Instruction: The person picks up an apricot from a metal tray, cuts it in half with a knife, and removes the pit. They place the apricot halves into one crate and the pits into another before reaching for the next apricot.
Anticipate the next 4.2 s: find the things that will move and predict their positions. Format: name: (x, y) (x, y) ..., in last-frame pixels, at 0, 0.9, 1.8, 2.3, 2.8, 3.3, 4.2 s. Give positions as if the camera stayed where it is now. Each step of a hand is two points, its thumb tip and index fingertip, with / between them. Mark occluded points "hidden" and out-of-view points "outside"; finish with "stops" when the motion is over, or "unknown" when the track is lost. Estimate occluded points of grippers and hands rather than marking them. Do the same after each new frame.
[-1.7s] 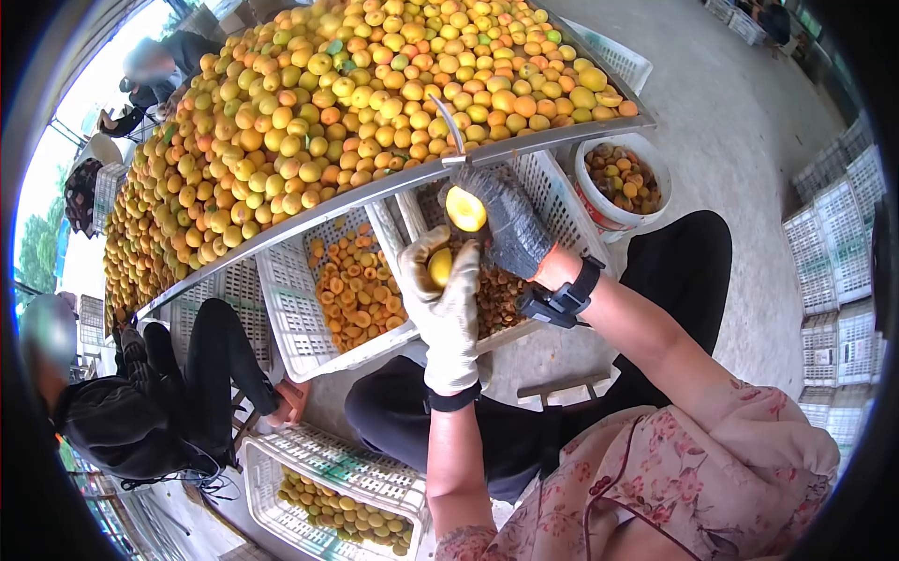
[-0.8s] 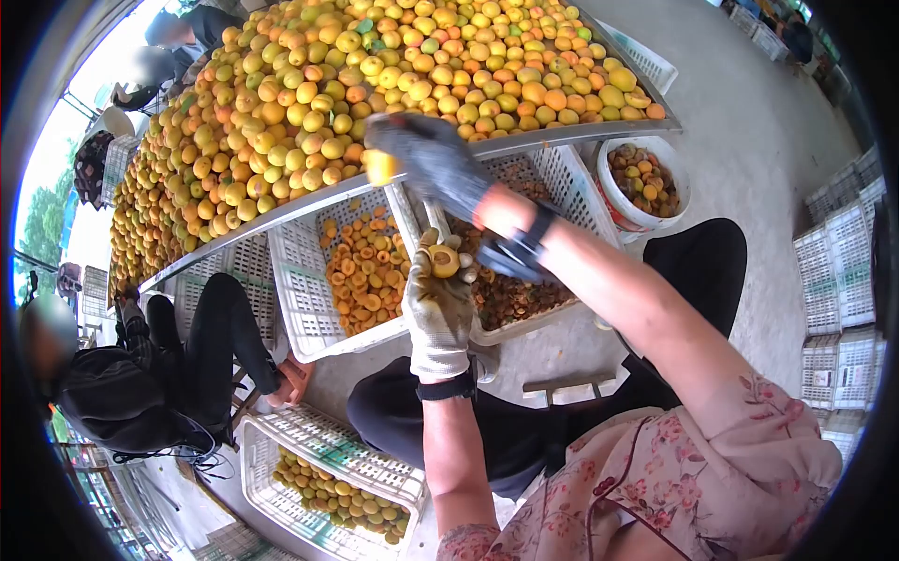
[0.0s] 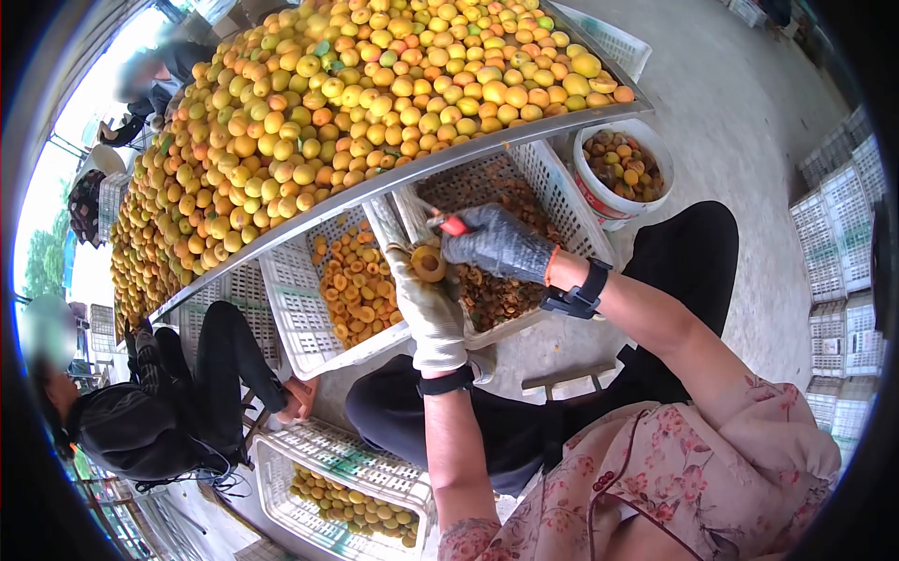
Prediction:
red-handled curved knife: (444, 222) (479, 180) (491, 192) (516, 75) (474, 80) (479, 88) (463, 217)
apricot half: (428, 262) (462, 263) (445, 254) hidden hidden hidden hidden
left hand: (383, 254)/(425, 242) (428, 240)/(456, 228) (413, 242)/(436, 237) (452, 216)/(395, 208) (488, 238)/(451, 219) (471, 242)/(443, 226) (418, 248)/(423, 215)
right hand: (443, 249)/(444, 245) (437, 204)/(438, 188) (471, 219)/(479, 212) (522, 88)/(527, 85) (486, 92)/(491, 82) (491, 104)/(490, 84) (461, 251)/(452, 202)

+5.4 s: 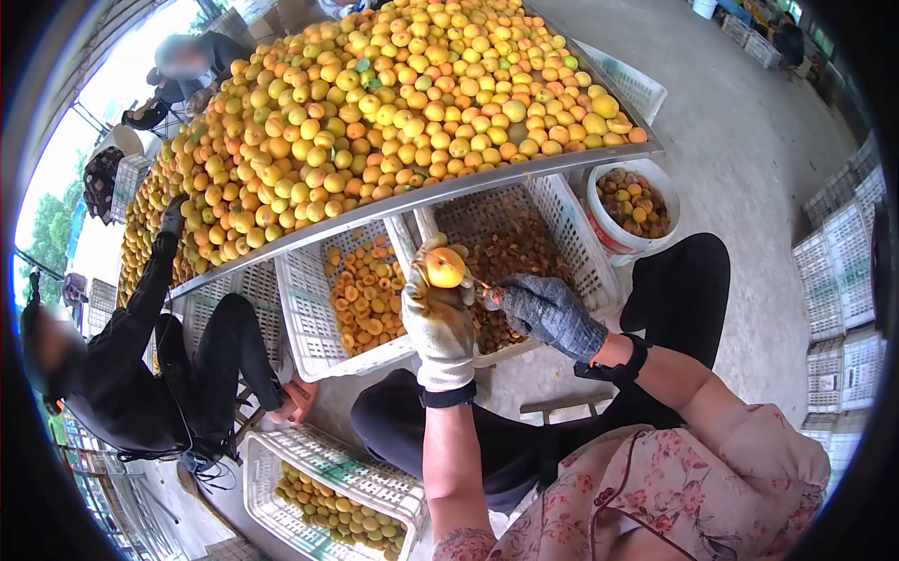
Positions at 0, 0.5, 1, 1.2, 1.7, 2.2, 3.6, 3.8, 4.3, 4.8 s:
red-handled curved knife: (485, 289) (474, 292) (468, 284) (480, 271) (488, 271) (489, 271) (449, 236) (440, 264) (488, 177) (470, 170)
yellow-orange apricot: (444, 268) (443, 266) (440, 266) (452, 250) (460, 251) (465, 250) hidden hidden (432, 288) (446, 288)
left hand: (412, 269)/(438, 242) (413, 265)/(441, 244) (402, 272)/(443, 245) (420, 256)/(451, 239) (447, 250)/(454, 235) (444, 252)/(455, 238) (440, 256)/(456, 242) (438, 263)/(462, 248) (397, 278)/(447, 267) (412, 276)/(450, 263)
right hand: (503, 297)/(492, 300) (488, 295)/(478, 302) (482, 286)/(475, 295) (491, 277)/(485, 285) (500, 271)/(492, 286) (499, 273)/(491, 287) (447, 250)/(457, 236) (446, 268)/(450, 249) (479, 201)/(464, 198) (449, 176)/(451, 198)

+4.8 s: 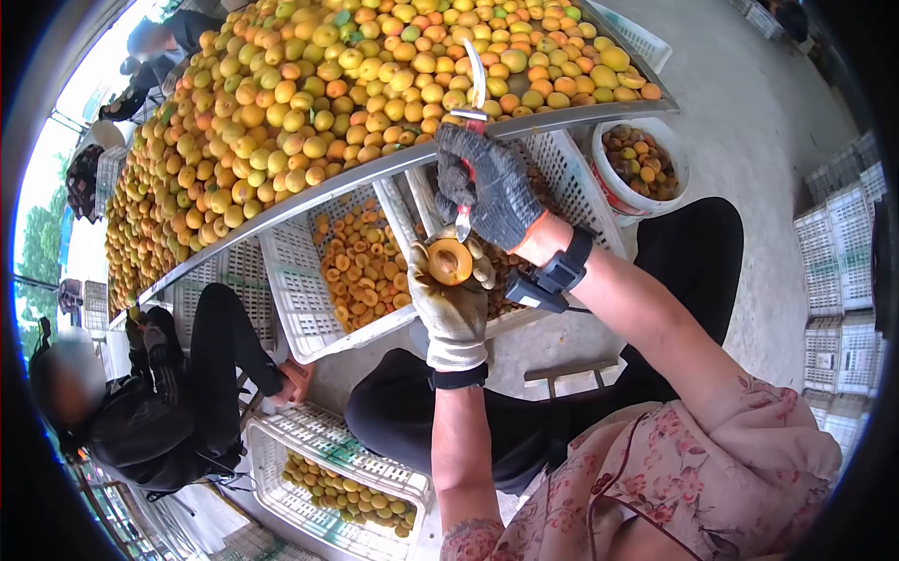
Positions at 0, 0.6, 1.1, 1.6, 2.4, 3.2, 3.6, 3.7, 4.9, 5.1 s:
red-handled curved knife: (475, 123) (493, 140) (441, 146) (452, 177) (549, 46) (533, 64) (458, 197) (457, 202) (462, 240) (457, 238)
yellow-orange apricot: (448, 262) (462, 258) (461, 254) (440, 239) hidden hidden hidden hidden hidden hidden
red-blushed apricot: hidden hidden hidden hidden hidden (507, 105) (426, 228) (414, 232) (414, 225) (414, 225)
left hand: (408, 250)/(452, 233) (420, 240)/(444, 234) (434, 222)/(456, 218) (413, 228)/(435, 215) (462, 224)/(441, 215) (459, 214)/(440, 187) (402, 246)/(413, 211) (388, 251)/(403, 214) (401, 238)/(411, 208) (401, 237)/(416, 208)
right hand: (448, 131)/(452, 157) (466, 149)/(454, 157) (411, 175)/(406, 175) (423, 209)/(421, 195) (549, 60)/(557, 56) (517, 101)/(507, 91) (460, 233)/(459, 207) (465, 231)/(461, 215) (479, 257)/(475, 250) (468, 250)/(462, 250)

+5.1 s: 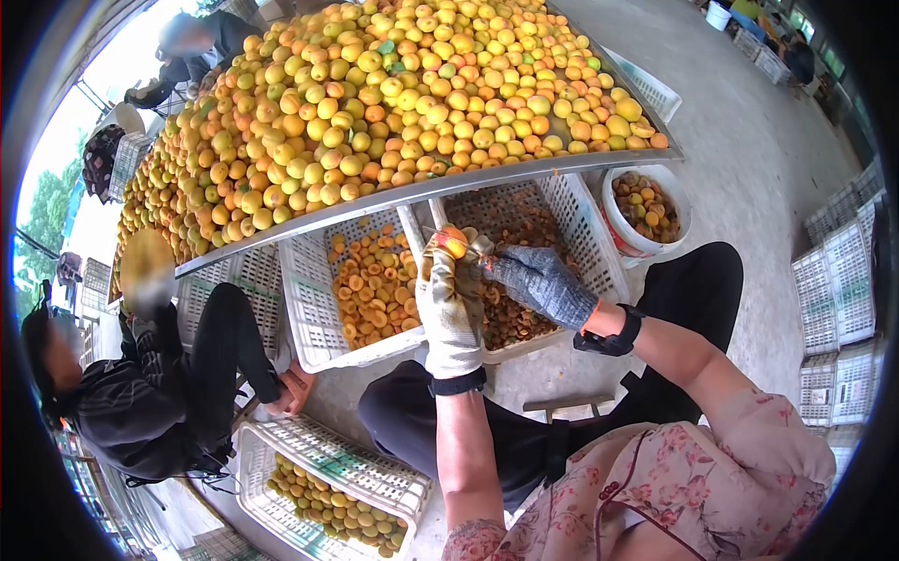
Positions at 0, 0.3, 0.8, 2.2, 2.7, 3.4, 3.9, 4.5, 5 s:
red-handled curved knife: (485, 259) (482, 248) (486, 255) (513, 246) (505, 253) (542, 223) (501, 239) (522, 190) (472, 161)
red-blushed apricot: (449, 243) (456, 234) (468, 248) (489, 233) (485, 239) (537, 251) (505, 263) (463, 279) (446, 284)
apricot half: hidden hidden hidden hidden hidden hidden hidden (514, 232) (384, 281)
left hand: (438, 252)/(451, 229) (444, 252)/(454, 230) (450, 247)/(466, 234) (483, 241)/(484, 222) (470, 239)/(486, 229) (536, 250)/(525, 235) (489, 246)/(503, 241) (428, 266)/(477, 259) (414, 276)/(448, 264)
right hand: (494, 270)/(487, 271) (492, 268)/(489, 257) (496, 263)/(495, 264) (524, 250)/(521, 253) (513, 267)/(510, 263) (542, 226)/(533, 224) (498, 248)/(509, 236) (522, 211)/(507, 216) (450, 175)/(447, 191)

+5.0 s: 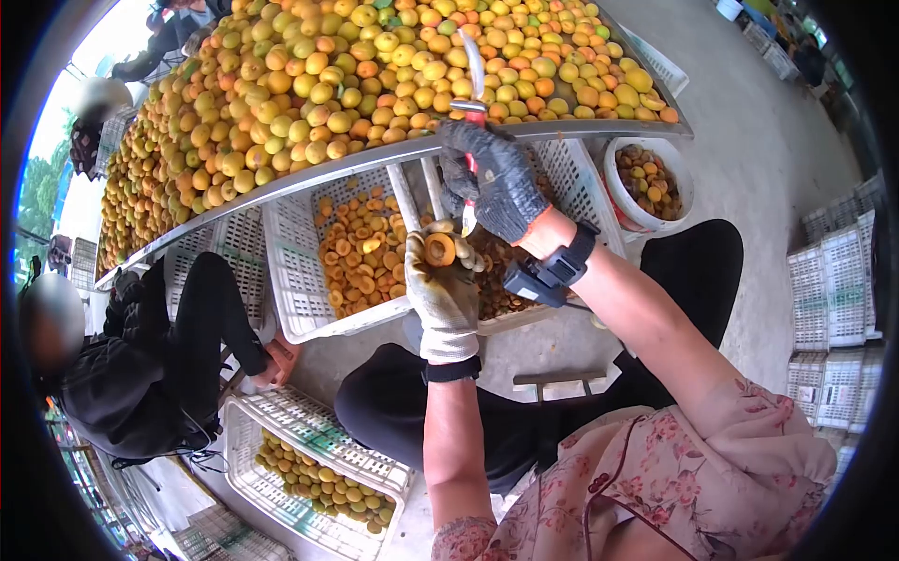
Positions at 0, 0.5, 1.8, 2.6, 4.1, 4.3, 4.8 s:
red-handled curved knife: (475, 112) (552, 129) (591, 127) (613, 40) (499, 120) (499, 124) (500, 173)
red-blushed apricot: (440, 250) (501, 235) hidden hidden hidden hidden hidden
orange apricot: hidden hidden hidden hidden (469, 147) (432, 147) (453, 144)
left hand: (405, 239)/(443, 227) (469, 213)/(489, 217) (506, 193)/(506, 194) (587, 242)/(571, 214) (460, 163)/(457, 131) (418, 163)/(424, 132) (434, 154)/(445, 130)
right hand: (449, 127)/(446, 144) (523, 146)/(519, 147) (568, 129)/(568, 146) (607, 50)/(611, 55) (485, 159)/(486, 135) (505, 158)/(503, 124) (517, 189)/(512, 174)

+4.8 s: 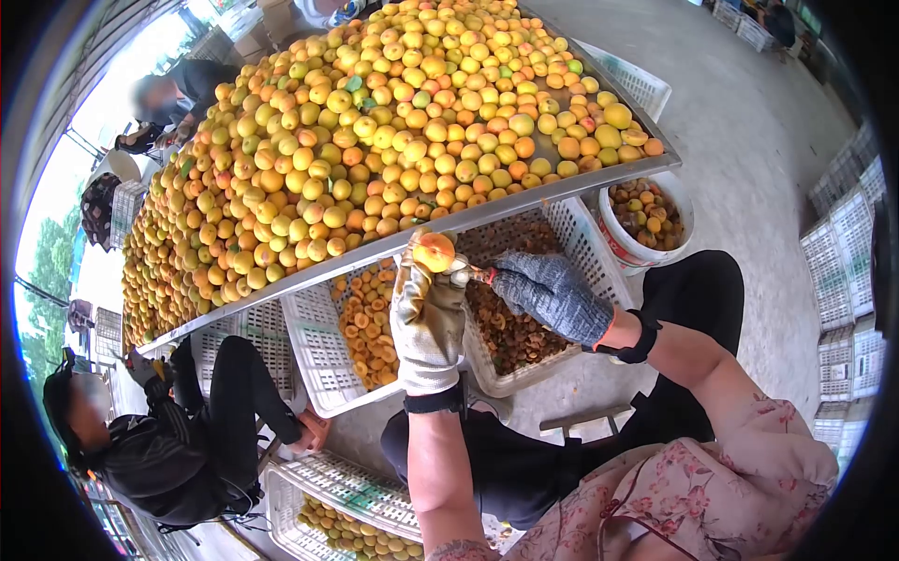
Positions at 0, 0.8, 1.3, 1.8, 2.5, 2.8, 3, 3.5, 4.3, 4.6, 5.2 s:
red-handled curved knife: (480, 273) (460, 262) (452, 271) (456, 266) (466, 261) (456, 264) (472, 256) (531, 253) (495, 223) (486, 234) (475, 215)
orange apricot: (433, 252) (433, 248) (420, 251) (422, 247) (433, 248) (431, 255) (453, 244) (446, 251) hidden hidden (462, 283)
left hand: (415, 268)/(425, 237) (411, 253)/(433, 235) (392, 259)/(424, 241) (424, 259)/(414, 238) (433, 250)/(437, 237) (405, 254)/(434, 247) (430, 249)/(458, 238) (424, 249)/(447, 240) (486, 253)/(484, 250) (471, 256)/(474, 253) (432, 268)/(475, 269)
right hand: (497, 288)/(492, 271) (471, 267)/(467, 281) (463, 279)/(462, 282) (467, 273)/(467, 287) (475, 265)/(473, 274) (462, 276)/(457, 264) (479, 269)/(472, 261) (530, 266)/(524, 270) (488, 235)/(496, 238) (480, 248)/(491, 232) (471, 241)/(468, 231)

